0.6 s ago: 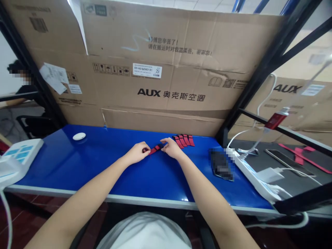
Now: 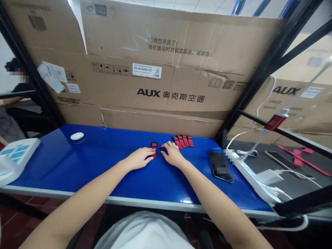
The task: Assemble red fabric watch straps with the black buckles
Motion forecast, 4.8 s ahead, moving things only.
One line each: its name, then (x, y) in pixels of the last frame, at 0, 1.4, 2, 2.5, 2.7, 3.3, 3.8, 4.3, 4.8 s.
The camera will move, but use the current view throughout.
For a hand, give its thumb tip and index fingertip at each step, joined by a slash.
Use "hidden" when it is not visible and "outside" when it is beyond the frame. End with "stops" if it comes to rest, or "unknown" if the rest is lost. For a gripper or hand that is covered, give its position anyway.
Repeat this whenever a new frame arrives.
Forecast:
red fabric watch strap: (154, 149) (154, 149) (154, 149) (154, 153) (153, 154) (153, 154) stops
left hand: (154, 158)/(158, 153) (152, 157)/(150, 147) (152, 158)/(150, 145) (155, 158)/(153, 157) (156, 158)/(155, 152) (156, 158)/(157, 154) (155, 158)/(156, 155) (154, 158)/(155, 154) (156, 161)/(159, 157)
right hand: (162, 151)/(161, 147) (157, 156)/(161, 146) (157, 156)/(161, 146) (161, 155)/(157, 148) (159, 157)/(156, 153) (158, 159)/(157, 153) (157, 159)/(156, 154) (156, 159)/(156, 154) (154, 159)/(158, 156)

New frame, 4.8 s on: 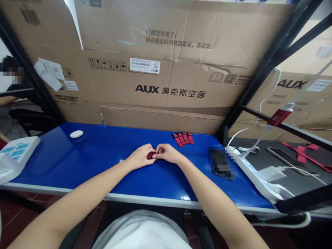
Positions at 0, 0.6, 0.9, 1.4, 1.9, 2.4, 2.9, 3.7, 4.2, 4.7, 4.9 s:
red fabric watch strap: (152, 155) (153, 153) (154, 152) (170, 142) (139, 153) (127, 147) stops
red fabric watch strap: (178, 140) (178, 140) (178, 140) (178, 140) (178, 140) (164, 146) (162, 146) (155, 154) (158, 152) (162, 141) (163, 143)
black plastic buckles: hidden hidden hidden (141, 160) (133, 157) (125, 153) (116, 148) stops
left hand: (155, 160)/(158, 156) (154, 157)/(156, 153) (153, 156)/(155, 152) (152, 154)/(148, 160) (148, 144)/(145, 151) (129, 142)/(124, 138) (143, 147)/(140, 140) (159, 159)/(158, 154) (160, 157)/(160, 151) (162, 156)/(161, 149) (160, 152)/(160, 156)
right hand: (153, 158)/(157, 155) (156, 152)/(161, 154) (159, 148)/(163, 150) (179, 129)/(181, 134) (163, 142)/(164, 141) (163, 148)/(160, 144) (169, 148)/(164, 143) (156, 153)/(161, 155) (162, 150)/(165, 151) (163, 144)/(163, 146) (166, 139)/(167, 141)

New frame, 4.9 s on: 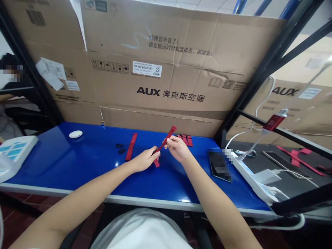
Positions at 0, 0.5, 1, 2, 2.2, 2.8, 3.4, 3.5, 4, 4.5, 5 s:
red fabric watch strap: (163, 144) (171, 139) (156, 155) (138, 143) stops
red fabric watch strap: (181, 138) (181, 138) (181, 138) (176, 141) (162, 148) (158, 149) (155, 152) (157, 152) (157, 150) (167, 142) (169, 152)
left hand: (160, 153)/(160, 157) (159, 152)/(157, 159) (156, 147)/(156, 154) (128, 140)/(122, 138) (130, 140)/(124, 138) (142, 145)/(142, 144) (159, 158)/(159, 151) (159, 157)/(159, 151) (158, 155)/(159, 150) (160, 155)/(159, 156) (149, 149)/(148, 152)
right hand: (167, 140)/(168, 142) (181, 131)/(183, 132) (159, 143)/(163, 145) (166, 151)/(169, 147) (164, 150)/(160, 144) (164, 150)/(162, 147) (158, 153)/(160, 152) (160, 153)/(161, 152) (159, 151)/(162, 153) (165, 141)/(164, 142) (170, 136)/(170, 137)

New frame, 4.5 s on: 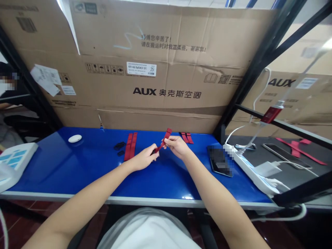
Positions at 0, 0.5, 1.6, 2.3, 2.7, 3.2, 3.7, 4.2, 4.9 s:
red fabric watch strap: (164, 141) (166, 151) (139, 138) stops
red fabric watch strap: (184, 138) (184, 138) (177, 140) (160, 147) (155, 152) (155, 151) (162, 140) (174, 142) (138, 140)
left hand: (159, 154)/(159, 155) (148, 149)/(148, 152) (134, 140)/(132, 139) (149, 146)/(150, 143) (159, 157)/(158, 151) (159, 155)/(160, 149) (161, 155)/(160, 145) (156, 149)/(154, 155) (136, 141)/(133, 143)
right hand: (163, 140)/(162, 141) (168, 134)/(168, 136) (165, 148)/(167, 144) (166, 148)/(164, 145) (158, 151)/(159, 150) (157, 150)/(160, 152) (163, 140)/(164, 143) (178, 128)/(178, 131) (180, 142)/(185, 140)

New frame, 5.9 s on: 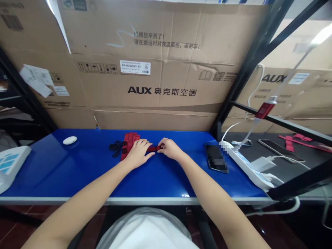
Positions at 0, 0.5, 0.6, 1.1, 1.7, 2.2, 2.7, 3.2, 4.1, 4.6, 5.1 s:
red fabric watch strap: (154, 149) (153, 149) (152, 149) (157, 143) (167, 137) (168, 146) (170, 148) (169, 148) (165, 143) (167, 149) (155, 147)
black plastic buckles: hidden hidden hidden (152, 147) hidden hidden (148, 147) (151, 148) (139, 152) (151, 147) (153, 151)
left hand: (154, 153)/(153, 145) (155, 154)/(155, 148) (155, 152)/(155, 147) (155, 151)/(154, 145) (148, 148)/(148, 151) (147, 148)/(148, 148) (151, 145)/(151, 142) (152, 146)/(153, 143) (143, 158)/(141, 153) (152, 148)/(151, 145) (155, 151)/(154, 149)
right hand: (159, 151)/(158, 147) (156, 153)/(157, 148) (155, 150)/(156, 149) (159, 140)/(161, 144) (177, 130)/(176, 131) (171, 138)/(173, 137) (159, 147)/(160, 148) (158, 146)/(159, 148) (162, 137)/(164, 137) (155, 147)/(157, 148) (153, 146)/(154, 147)

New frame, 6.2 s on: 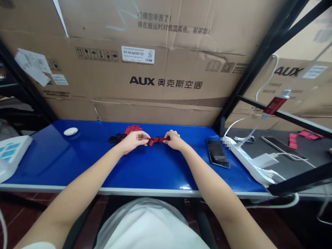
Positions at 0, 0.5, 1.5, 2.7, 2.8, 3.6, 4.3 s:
red fabric watch strap: (157, 140) (148, 139) (151, 139) (154, 138) (154, 138) (157, 140) (157, 138)
black plastic buckles: (157, 140) (148, 137) hidden (157, 138) (156, 138) (157, 136) (157, 133)
left hand: (150, 141)/(149, 138) (150, 133)/(146, 134) (153, 136)/(153, 135) (153, 139)/(149, 135) (153, 137)/(149, 135) (157, 148)/(159, 147) (151, 143)/(147, 134)
right hand: (164, 141)/(165, 140) (156, 139)/(154, 137) (153, 138)/(154, 142) (154, 143)/(152, 136) (153, 143)/(151, 135) (165, 142)/(164, 136) (159, 147)/(164, 135)

